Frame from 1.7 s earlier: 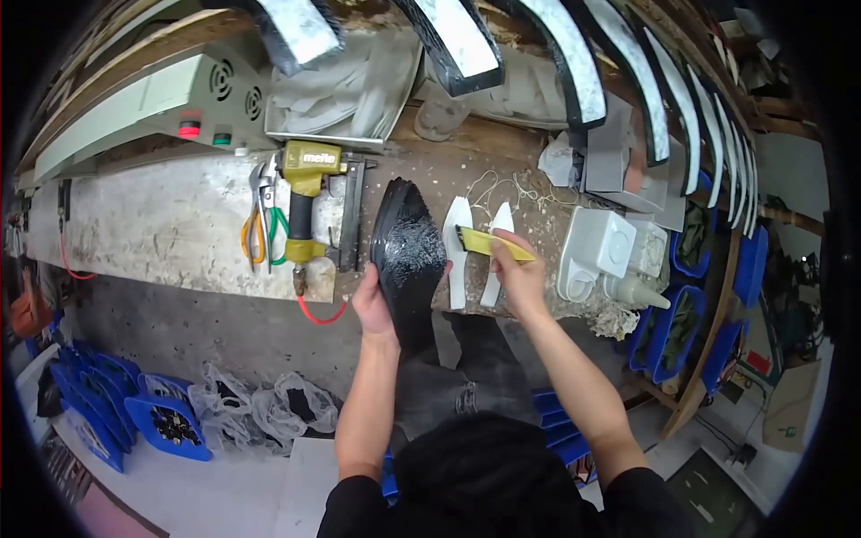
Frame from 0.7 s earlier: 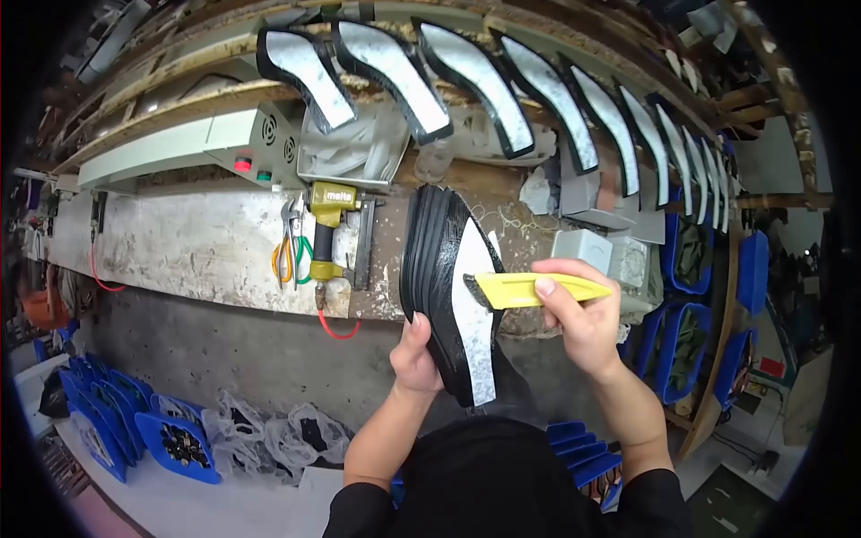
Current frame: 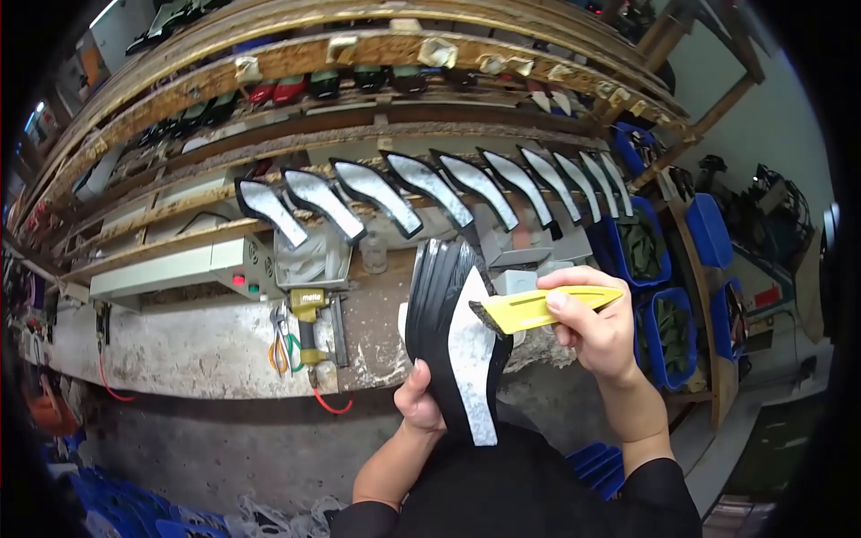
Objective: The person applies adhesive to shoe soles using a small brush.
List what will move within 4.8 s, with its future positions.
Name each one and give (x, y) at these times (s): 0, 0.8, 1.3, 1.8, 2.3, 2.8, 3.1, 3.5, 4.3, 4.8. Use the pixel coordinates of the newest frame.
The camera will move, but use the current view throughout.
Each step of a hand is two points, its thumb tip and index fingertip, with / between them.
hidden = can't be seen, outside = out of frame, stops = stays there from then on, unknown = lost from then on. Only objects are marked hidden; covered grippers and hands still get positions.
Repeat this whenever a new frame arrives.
yellow glue brush: (543, 308) (644, 304) (664, 278) (659, 271) (617, 339) (643, 308) (696, 273) (712, 197) (629, 314) (587, 352)
stack of black soles: (433, 334) (565, 298) (581, 282) (560, 270) (503, 279) (586, 220) (663, 160) (677, 125) (594, 255) (519, 302)
single black sole: (474, 343) (587, 299) (601, 280) (582, 272) (526, 275) (590, 221) (667, 175) (697, 147) (692, 137) (692, 137)
white sole insert: (472, 350) (590, 302) (603, 282) (583, 274) (527, 275) (589, 221) (662, 174) (697, 147) (693, 136) (693, 136)
left hand: (416, 370)/(442, 319) (560, 299)/(570, 273) (580, 282)/(589, 254) (558, 272)/(571, 240) (489, 268)/(517, 233) (582, 229)/(583, 176) (670, 160)/(660, 136) (686, 100)/(679, 101) (589, 245)/(571, 215) (498, 290)/(479, 257)
right hand: (546, 309)/(535, 297) (643, 306)/(644, 301) (662, 286)/(666, 275) (655, 285)/(662, 274) (621, 339)/(622, 336) (612, 327)/(619, 277) (677, 258)/(685, 235) (703, 184)/(708, 180) (627, 305)/(620, 258) (571, 372)/(566, 343)

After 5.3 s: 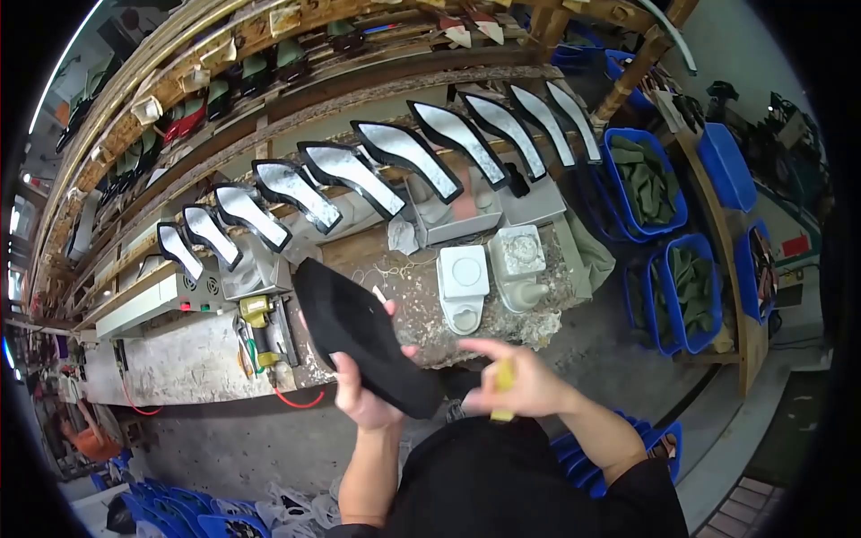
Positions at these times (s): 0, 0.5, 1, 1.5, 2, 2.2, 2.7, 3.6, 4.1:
yellow glue brush: (503, 387) (499, 326) (474, 315) (431, 361) (292, 417) (256, 411) (224, 429) (270, 410) (244, 417)
stack of black soles: (363, 336) (370, 388) (367, 399) (392, 374) (295, 385) (270, 386) (234, 405) (244, 418) (244, 415)
left hand: (331, 356)/(333, 304) (368, 413)/(365, 359) (365, 433)/(360, 380) (393, 415)/(378, 343) (302, 451)/(299, 363) (279, 450)/(273, 355) (247, 474)/(226, 364) (261, 490)/(234, 397) (265, 487)/(231, 387)
right hand: (474, 394)/(474, 378) (496, 320)/(493, 319) (474, 315)/(472, 312) (451, 356)/(437, 347) (330, 424)/(291, 425) (295, 408)/(251, 404) (261, 435)/(222, 436) (283, 372)/(268, 355) (260, 421)/(229, 406)

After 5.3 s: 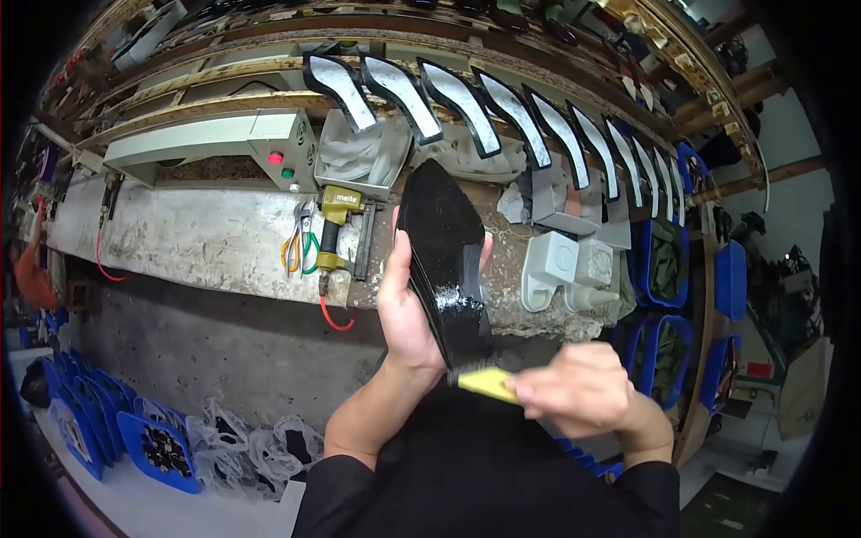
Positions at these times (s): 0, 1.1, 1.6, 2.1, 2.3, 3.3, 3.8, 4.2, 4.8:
yellow glue brush: (498, 386) (505, 326) (522, 299) (504, 299) (526, 212) (471, 259) (449, 266) (497, 254) (607, 251)
stack of black soles: (444, 266) (422, 284) (419, 288) (416, 272) (415, 265) (400, 266) (402, 265) (414, 251) (493, 279)
white sole insert: (439, 259) (439, 259) (439, 259) (439, 259) (439, 259) (439, 259) (434, 273) (464, 268) (520, 308)
left hand: (405, 239)/(427, 201) (373, 265)/(414, 222) (375, 279)/(396, 240) unknown
right hand: (531, 410)/(522, 412) (521, 325)/(510, 323) (520, 294)/(508, 292) (501, 288)/(489, 277) (540, 213)/(524, 190) (477, 259)/(465, 247) (456, 263)/(455, 259) (507, 245)/(497, 234) (615, 245)/(608, 226)

